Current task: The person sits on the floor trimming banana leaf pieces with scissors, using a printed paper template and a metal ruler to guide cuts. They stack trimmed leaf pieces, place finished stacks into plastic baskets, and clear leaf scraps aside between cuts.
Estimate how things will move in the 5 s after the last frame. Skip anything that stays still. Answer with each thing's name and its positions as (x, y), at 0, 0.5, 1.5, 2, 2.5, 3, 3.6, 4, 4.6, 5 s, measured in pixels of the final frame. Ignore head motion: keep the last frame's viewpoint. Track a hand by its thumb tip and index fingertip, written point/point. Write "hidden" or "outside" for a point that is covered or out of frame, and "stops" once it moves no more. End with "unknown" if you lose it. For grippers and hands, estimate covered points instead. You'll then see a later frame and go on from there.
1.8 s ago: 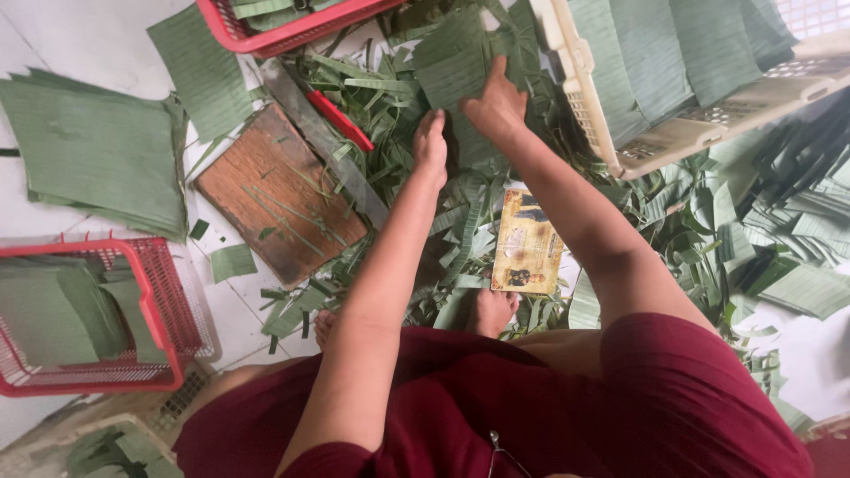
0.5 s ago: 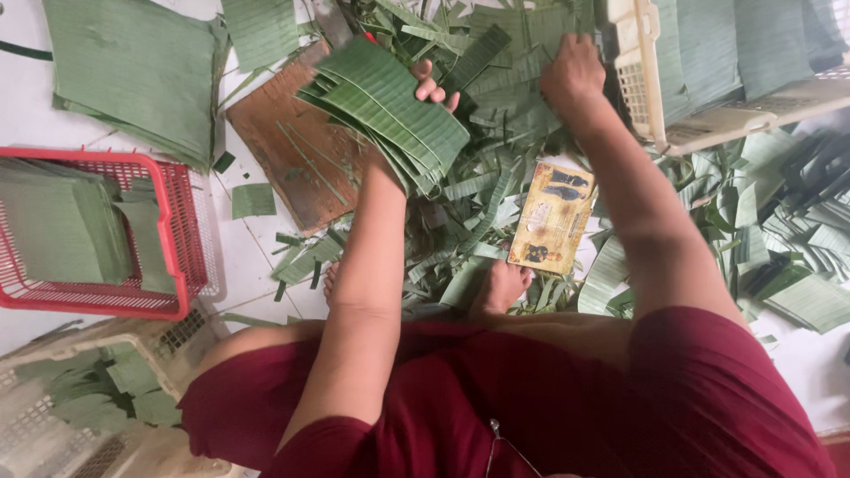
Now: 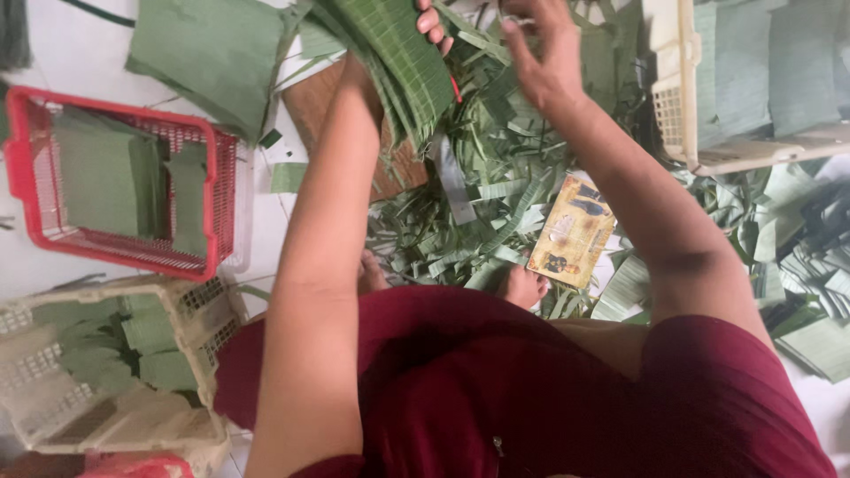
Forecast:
stack of banana leaf pieces: (388, 60) (372, 84) (343, 176) (347, 175) (349, 177) (335, 180) (340, 169) (330, 170) (335, 165) (340, 167)
single banana leaf piece: hidden hidden hidden (343, 144) (357, 133) (496, 92) (488, 89) stops
left hand: outside (314, 50)/(343, 44) (356, 127)/(386, 121) (341, 137)/(372, 122) (332, 132)/(366, 108) (323, 156)/(367, 130) (355, 142)/(374, 131) (344, 138)/(360, 138) (342, 146)/(361, 143) (344, 150)/(363, 148)
right hand: (509, 32)/(513, 9) (375, 86)/(377, 10) (351, 184)/(350, 128) (395, 147)/(375, 105) (410, 127)/(395, 84) (536, 83)/(525, 52) (344, 178)/(349, 120) (348, 163)/(347, 92) (351, 174)/(353, 127) (361, 176)/(366, 136)

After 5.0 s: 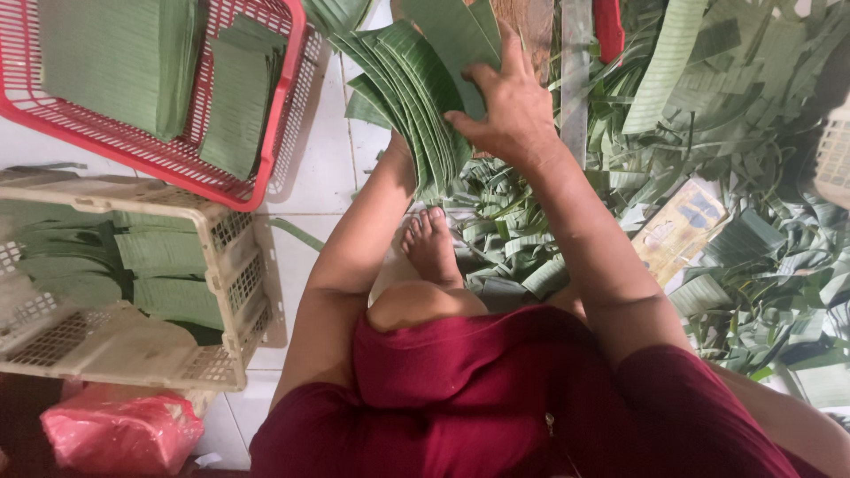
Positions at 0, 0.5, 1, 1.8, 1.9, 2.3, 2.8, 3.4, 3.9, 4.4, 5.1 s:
stack of banana leaf pieces: (418, 100) (418, 93) (426, 86) (427, 84) (428, 80) (429, 79) (429, 93) (431, 84) (428, 80) (426, 82) (433, 83)
single banana leaf piece: hidden hidden hidden hidden hidden hidden (653, 57) (676, 58) stops
left hand: (423, 78)/(446, 81) (418, 74)/(442, 78) (435, 74)/(457, 82) (434, 78)/(453, 85) (433, 81)/(452, 87) (430, 79)/(448, 84) (414, 73)/(453, 71) (428, 73)/(458, 61) (429, 78)/(458, 81) (435, 65)/(464, 63) (425, 71)/(454, 70)
right hand: (448, 121)/(467, 71) (497, 85)/(496, 77) (477, 114)/(533, 9) (463, 100)/(489, 42) (449, 113)/(490, 43) (481, 85)/(487, 64) (666, 52)/(668, 51) (453, 124)/(497, 23) (455, 118)/(473, 53) (458, 111)/(470, 32) (457, 110)/(457, 57)

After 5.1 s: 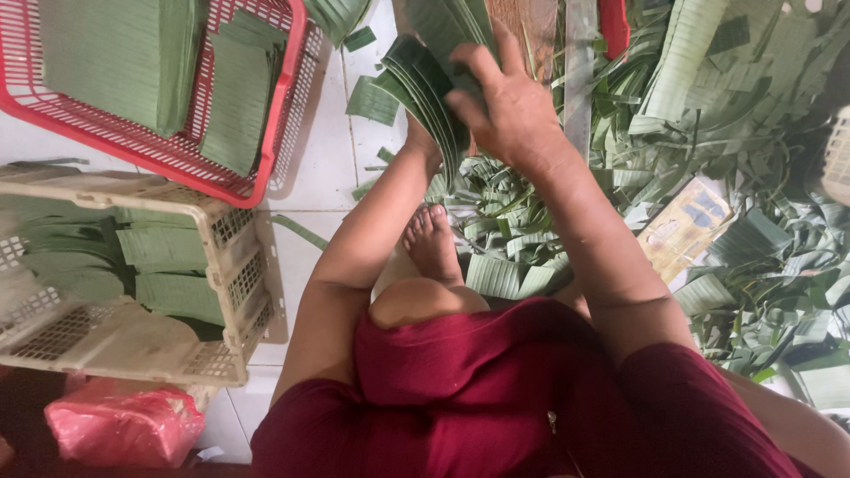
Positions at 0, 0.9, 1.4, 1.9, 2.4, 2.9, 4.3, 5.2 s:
stack of banana leaf pieces: (436, 80) (434, 87) (450, 75) (446, 69) (441, 67) (456, 65) (481, 60) (460, 61)
single banana leaf piece: hidden (645, 56) (693, 65) (693, 65) (693, 65) (693, 65) hidden hidden
left hand: (428, 67)/(457, 66) (399, 69)/(445, 67) (403, 64)/(442, 54) (392, 70)/(448, 55) (384, 71)/(443, 53) (390, 66)/(439, 47) (409, 50)/(417, 30) (434, 80)/(425, 59)
right hand: (459, 107)/(459, 54) (677, 45)/(675, 44) (466, 128)/(520, 17) (455, 127)/(470, 60) (453, 124)/(468, 91) (481, 102)/(488, 94) (511, 95)/(518, 70) (479, 90)/(495, 44)

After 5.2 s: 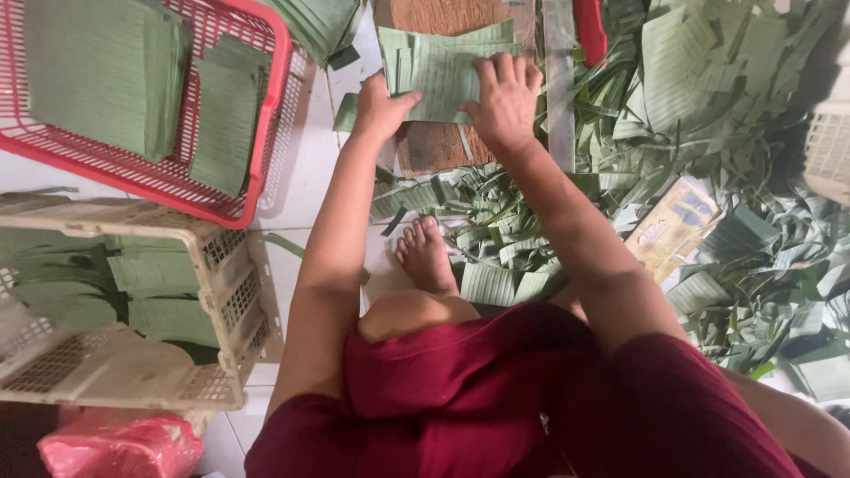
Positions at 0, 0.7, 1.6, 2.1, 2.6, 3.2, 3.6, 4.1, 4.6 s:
stack of banana leaf pieces: (445, 74) (457, 81) (455, 88) (462, 105) (470, 106) (451, 85) (460, 74) (455, 80) (464, 67)
left hand: (420, 93)/(410, 73) (420, 98)/(411, 78) (413, 100)/(404, 87) (423, 115)/(413, 107) (423, 114)/(418, 93) (425, 84)/(425, 68) (423, 86)/(419, 48) (419, 78)/(407, 64) (428, 38)/outside
right hand: (464, 101)/(478, 56) (576, 80)/(645, 20) (510, 62)/(533, 2) outside (455, 7)/outside (498, 104)/(506, 50) (506, 101)/(542, 45) (507, 97)/(508, 82) (468, 129)/(474, 117)

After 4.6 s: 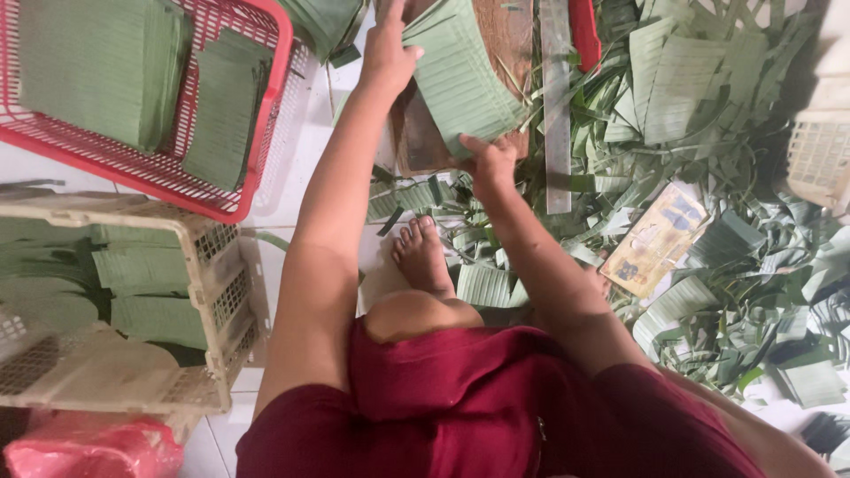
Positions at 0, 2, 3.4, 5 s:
stack of banana leaf pieces: (461, 73) (463, 76) (461, 87) (477, 85)
right hand: (464, 133)/(469, 123) (483, 136)/(484, 134) (469, 126)/(508, 96) (463, 119)/(474, 109)

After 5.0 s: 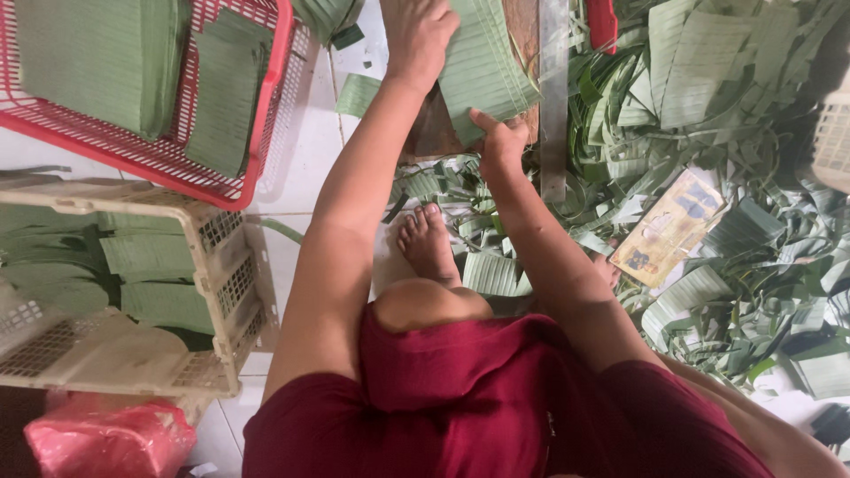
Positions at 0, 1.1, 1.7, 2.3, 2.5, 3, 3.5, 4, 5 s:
metal ruler: (554, 80) (476, 87) (480, 87) (480, 85) (479, 87) (477, 78) (480, 68) stops
red-handled knife: (600, 21) (600, 21) (600, 21) (600, 21) (600, 21) (600, 21) (600, 21) outside (557, 155)
left hand: (453, 21)/(454, 17) (464, 114)/(440, 24) (460, 115)/(465, 10) (446, 123)/(464, 13) (446, 119)/(464, 12) (463, 125)/(461, 15) (475, 113)/(468, 6) (484, 103)/(468, 6) (484, 96)/(468, 4)
right hand: (470, 103)/(482, 92) (502, 149)/(505, 148) (499, 144)/(509, 138) (498, 144)/(508, 137) (498, 143)/(509, 137) (498, 142)/(509, 135) (502, 135)/(513, 130) outside (528, 142)/(538, 141)

